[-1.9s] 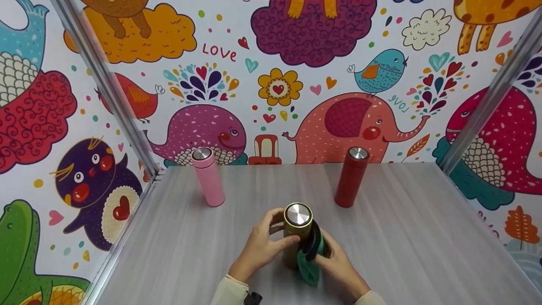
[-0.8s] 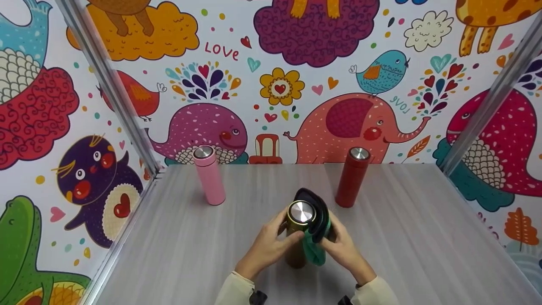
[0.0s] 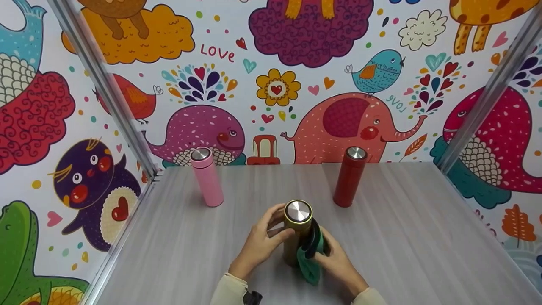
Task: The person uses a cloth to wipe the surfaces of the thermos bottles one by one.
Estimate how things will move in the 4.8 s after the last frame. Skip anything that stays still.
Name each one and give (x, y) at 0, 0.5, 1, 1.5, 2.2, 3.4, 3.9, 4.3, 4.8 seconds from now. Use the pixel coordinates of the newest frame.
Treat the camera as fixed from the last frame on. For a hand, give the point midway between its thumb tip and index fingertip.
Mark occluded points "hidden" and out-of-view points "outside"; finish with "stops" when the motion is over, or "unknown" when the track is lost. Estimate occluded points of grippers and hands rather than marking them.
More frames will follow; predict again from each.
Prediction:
gold thermos bottle: (296, 233) (296, 235) (295, 234) (295, 233) (294, 234) (293, 252) (293, 236) (290, 248) (294, 253)
green and black cloth: (312, 252) (315, 222) (314, 225) (310, 252) (317, 227) (304, 220) (314, 221) (318, 226) (305, 220)
right hand: (309, 240) (314, 219) (312, 222) (307, 238) (316, 222) (295, 229) (312, 227) (300, 240) (297, 227)

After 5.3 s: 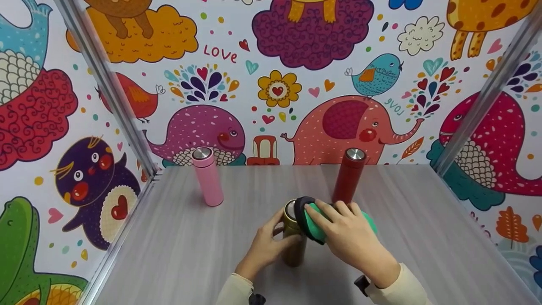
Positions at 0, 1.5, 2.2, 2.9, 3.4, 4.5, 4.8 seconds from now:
gold thermos bottle: (293, 236) (259, 216) stops
green and black cloth: (319, 221) (327, 223) (317, 240) (318, 225) (314, 242) stops
left hand: (294, 222) (230, 217) (226, 215) (229, 217) (226, 215) (228, 217) (230, 218)
right hand: (312, 227) (330, 224) (317, 237) (318, 226) (314, 240) (318, 242) (318, 240)

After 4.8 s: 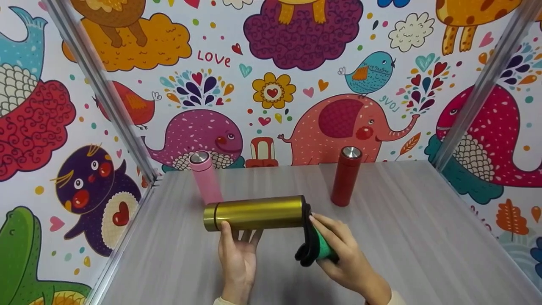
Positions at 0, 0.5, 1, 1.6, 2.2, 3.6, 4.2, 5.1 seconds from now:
gold thermos bottle: (254, 213) (253, 216) (253, 200) (267, 171) (274, 180) stops
green and black cloth: (314, 241) (314, 235) (328, 242) (339, 246) (343, 247) (340, 246) (340, 246) (369, 248)
left hand: (228, 220) (226, 222) (223, 201) (259, 162) (270, 169) (264, 229) (279, 218) (346, 165)
right hand: (315, 239) (314, 235) (329, 242) (343, 245) (345, 247) (343, 245) (343, 245) (372, 249)

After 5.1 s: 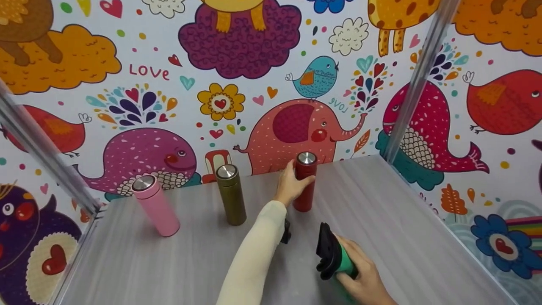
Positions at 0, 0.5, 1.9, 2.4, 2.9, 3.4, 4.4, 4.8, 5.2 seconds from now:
red thermos bottle: (305, 182) (298, 187) (256, 255) stops
green and black cloth: (333, 255) (328, 255) (281, 239) (278, 265) (278, 269) (275, 240) (275, 268) (277, 259) (277, 234)
left hand: (304, 171) (298, 177) (254, 242) (255, 241) (253, 242) (252, 241) (256, 241) (251, 243) (250, 241)
right hand: (336, 256) (330, 256) (280, 236) (269, 251) (270, 255) (273, 236) (269, 256) (271, 246) (274, 230)

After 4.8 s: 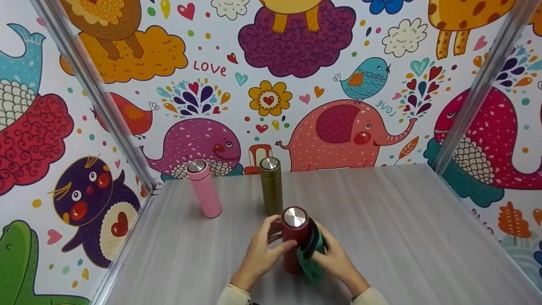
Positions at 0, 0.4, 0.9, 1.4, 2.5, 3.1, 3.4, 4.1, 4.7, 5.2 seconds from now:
red thermos bottle: (293, 240) (295, 241) (293, 242) (293, 242) (294, 242) (292, 241) (293, 241) (291, 242) (289, 243) (290, 261)
green and black cloth: (312, 251) (314, 225) (312, 242) (311, 262) (312, 231) (310, 262) (311, 261) (314, 230) (318, 229) (302, 225)
right hand: (306, 238) (312, 221) (307, 233) (304, 249) (310, 228) (304, 251) (306, 249) (307, 226) (305, 242) (288, 237)

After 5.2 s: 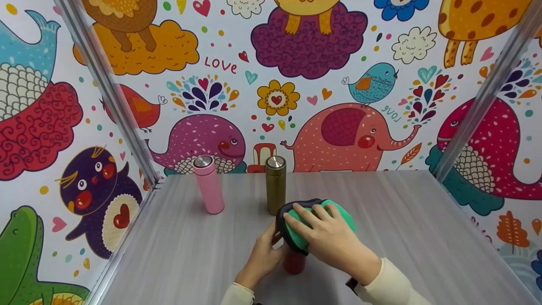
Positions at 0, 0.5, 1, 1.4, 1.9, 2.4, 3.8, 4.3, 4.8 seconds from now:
red thermos bottle: (293, 258) (294, 240) (292, 263) (294, 262) (293, 246) (291, 239) (254, 217) stops
green and black cloth: (307, 224) (321, 225) (313, 229) (300, 227) (309, 228) (320, 234) (314, 245) (314, 247) (314, 231)
left hand: (291, 229) (291, 229) (289, 230) (289, 232) (291, 229) (282, 226) (222, 221) stops
right hand: (293, 234) (311, 233) (296, 245) (293, 236) (307, 238) (319, 236) (314, 244) (313, 245) (314, 232)

